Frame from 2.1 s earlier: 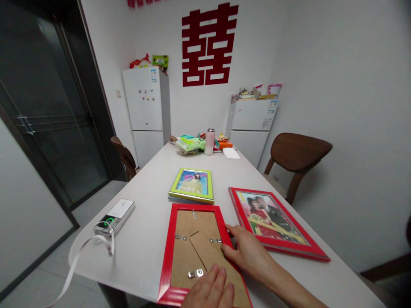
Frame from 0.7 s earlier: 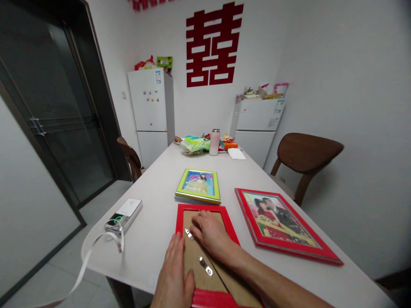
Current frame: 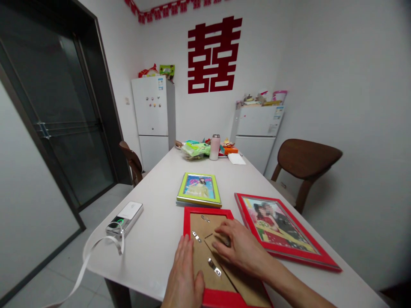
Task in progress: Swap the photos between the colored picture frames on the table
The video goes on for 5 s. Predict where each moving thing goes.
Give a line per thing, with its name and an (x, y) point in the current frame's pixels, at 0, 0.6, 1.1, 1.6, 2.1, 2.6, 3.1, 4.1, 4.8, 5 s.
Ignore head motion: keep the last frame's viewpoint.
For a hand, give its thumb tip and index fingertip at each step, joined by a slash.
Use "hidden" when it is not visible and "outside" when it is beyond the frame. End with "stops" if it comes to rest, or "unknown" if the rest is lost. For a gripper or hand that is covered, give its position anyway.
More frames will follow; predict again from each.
red picture frame: (215, 257) (219, 261) (220, 256) (220, 258) (227, 258) (223, 252) (220, 255) stops
brown backing board with stand: (213, 253) (217, 249) (164, 249) stops
purple wedding photo with cream backing sheet: hidden hidden (219, 254) (219, 254) (226, 253) (196, 232) (184, 250) (196, 218) (223, 250) (221, 249)
left hand: (193, 274)/(193, 240) (199, 257)/(193, 231) (147, 238)/(145, 225) (149, 247)/(149, 230) outside/(230, 255) (193, 260)/(188, 231) (162, 260)/(155, 241) (189, 250)/(191, 224) (205, 282)/(203, 247) (208, 291)/(204, 250)
right hand: (217, 239)/(216, 233) (229, 254)/(219, 235) (239, 242)/(237, 234) (248, 251)/(241, 225) (250, 243)/(249, 222) (243, 241)/(241, 218) (244, 248)/(237, 237) (208, 218)/(203, 212) (233, 227)/(223, 213) (229, 227)/(219, 219)

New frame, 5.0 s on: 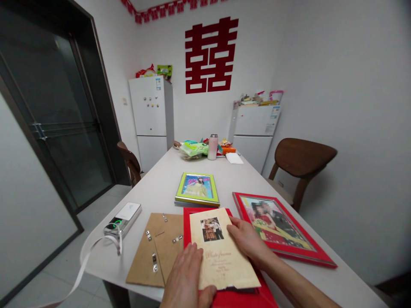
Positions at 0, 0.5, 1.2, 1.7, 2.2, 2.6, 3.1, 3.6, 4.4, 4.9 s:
red picture frame: (217, 255) (217, 255) (217, 255) (217, 255) (220, 253) (220, 252) (219, 252) (217, 252) (217, 251) (225, 252)
brown backing board with stand: (160, 249) (159, 249) (164, 243) (217, 250) (219, 249) (219, 250) (218, 252) (216, 253) (216, 246) (223, 249)
left hand: (206, 291)/(202, 250) (177, 285)/(178, 246) (153, 283)/(153, 250) (210, 290)/(207, 256) outside/(211, 259) outside/(211, 260) outside/(209, 273) outside/(209, 281) outside/(208, 286) (222, 305)/(218, 283)
right hand: (227, 226)/(216, 219) (223, 230)/(222, 224) (183, 283)/(172, 242) (249, 288)/(231, 254) (235, 244)/(229, 231) (232, 243)/(229, 237) (207, 213)/(209, 217) (200, 236)/(198, 241) (226, 287)/(214, 285) (260, 255)/(247, 236)

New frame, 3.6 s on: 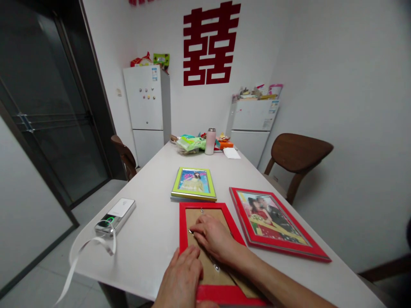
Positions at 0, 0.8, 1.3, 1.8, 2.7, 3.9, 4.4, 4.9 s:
red picture frame: (214, 250) (213, 248) (221, 250) (252, 235) (278, 214) (274, 217) stops
purple wedding photo with cream backing sheet: hidden hidden hidden (261, 234) (279, 213) (274, 215) stops
lime green picture frame: (194, 182) (194, 182) (194, 182) (194, 182) (194, 182) (207, 224) (227, 261) (206, 260)
brown backing board with stand: hidden hidden hidden hidden hidden hidden (230, 260) (208, 256)
blue portrait photo with cream backing sheet: (194, 181) (194, 181) (194, 181) (194, 181) (194, 181) (210, 224) hidden hidden
left hand: outside/(205, 279) outside/(204, 284) (218, 304)/(214, 282) unknown
right hand: (196, 233)/(194, 237) (223, 286)/(210, 284) (259, 254)/(244, 234) (273, 239)/(253, 232) (292, 206)/(290, 204) (223, 214)/(219, 196) (260, 235)/(245, 220) (232, 252)/(220, 228)

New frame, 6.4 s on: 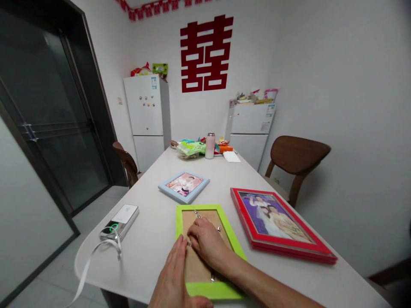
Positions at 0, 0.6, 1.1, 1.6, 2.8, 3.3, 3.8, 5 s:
brown backing board with stand: (205, 250) (209, 247) (209, 245) (207, 246) (209, 243) (169, 242) hidden (152, 240)
blue portrait photo with cream backing sheet: hidden hidden hidden hidden hidden (213, 245) (213, 245) (175, 243)
left hand: (200, 304)/(185, 243) (201, 301)/(189, 241) (200, 298)/(188, 240) (199, 297)/(185, 234) (199, 279)/(185, 234) (158, 241)/(157, 231) unknown
right hand: (191, 236)/(189, 239) (200, 215)/(200, 215) (200, 215)/(198, 215) (187, 237)/(188, 237) (220, 252)/(210, 238) (215, 238)/(210, 226) (235, 237)/(227, 217) (234, 236)/(226, 226)

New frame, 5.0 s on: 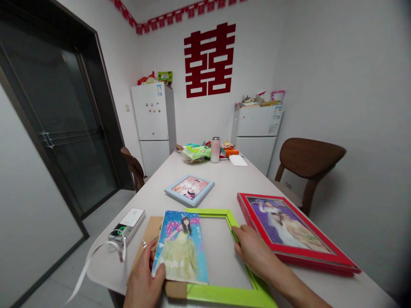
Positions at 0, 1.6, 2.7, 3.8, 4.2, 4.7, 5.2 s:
brown backing board with stand: (152, 240) (152, 240) (152, 240) (165, 249) (215, 249) stops
blue portrait photo with cream backing sheet: (181, 247) (223, 239) (219, 246) (219, 247) hidden hidden hidden
left hand: (160, 261)/(157, 240) (197, 249)/(190, 231) (204, 281)/(199, 250) (157, 286)/(156, 250) (210, 290)/(207, 255) (212, 284)/(209, 258) (223, 305)/(210, 261)
right hand: (241, 242)/(232, 231) (240, 223)/(231, 208) (225, 225)/(226, 226) (177, 292)/(168, 255) (247, 284)/(228, 254) (237, 260)/(224, 245) (234, 239)/(229, 241)

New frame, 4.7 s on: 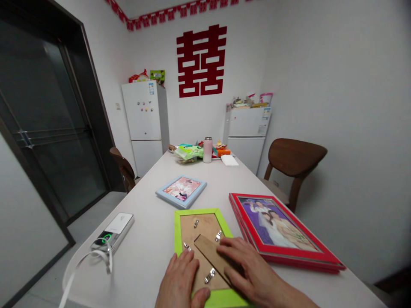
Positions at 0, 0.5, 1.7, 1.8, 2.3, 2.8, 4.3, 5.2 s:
lime green picture frame: (207, 256) (208, 255) (206, 254) (207, 255) (207, 256) (209, 258) (207, 259) (223, 238)
brown backing board with stand: (207, 252) (208, 252) (205, 250) (206, 250) (206, 248) (208, 255) (207, 251) (212, 231)
left hand: (204, 294)/(200, 264) outside/(201, 267) outside/(198, 286) outside/(198, 288) outside/(198, 290) outside/(198, 296) outside/(196, 303) unknown
right hand: (229, 265)/(216, 249) (226, 242)/(221, 244) (219, 299)/(207, 294) (220, 298)/(208, 295) (190, 259)/(190, 264) (197, 225)/(195, 227) (186, 253)/(187, 257) (228, 235)/(213, 233)

